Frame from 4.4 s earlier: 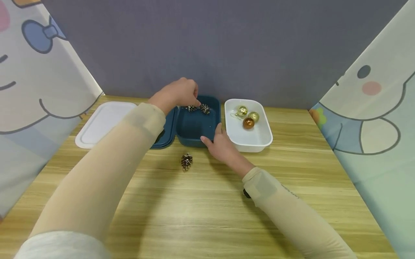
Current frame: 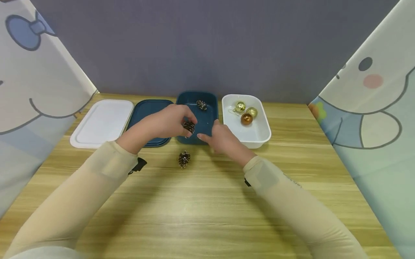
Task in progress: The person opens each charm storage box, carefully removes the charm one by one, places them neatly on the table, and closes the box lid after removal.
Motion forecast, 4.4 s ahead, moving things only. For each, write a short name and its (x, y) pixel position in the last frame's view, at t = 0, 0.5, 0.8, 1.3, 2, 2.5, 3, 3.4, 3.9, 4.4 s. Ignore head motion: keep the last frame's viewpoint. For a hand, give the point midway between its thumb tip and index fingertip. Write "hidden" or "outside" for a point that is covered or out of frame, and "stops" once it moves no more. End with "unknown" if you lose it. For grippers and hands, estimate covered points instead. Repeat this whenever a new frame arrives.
brown pine cone ornament: (189, 127) (178, 146) (189, 160) (207, 164) (210, 164) (207, 163) (209, 163) stops
left hand: (192, 130) (181, 151) (193, 165) (210, 169) (212, 168) (211, 168) (211, 167) (213, 167) (198, 147) (177, 124)

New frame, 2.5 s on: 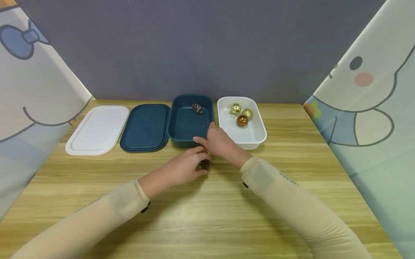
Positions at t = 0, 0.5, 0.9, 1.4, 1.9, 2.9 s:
left hand: (208, 170) (207, 170) (210, 169) (194, 150) (173, 128) (172, 130)
right hand: (203, 129) (203, 130) (203, 130) (203, 130) (203, 131) (189, 111)

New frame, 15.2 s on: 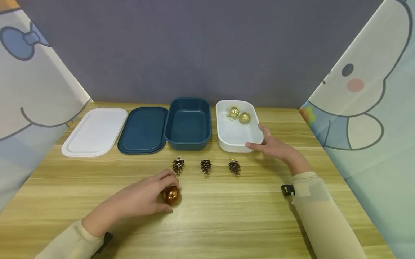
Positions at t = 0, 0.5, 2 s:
left hand: (173, 205) (174, 202) (210, 150)

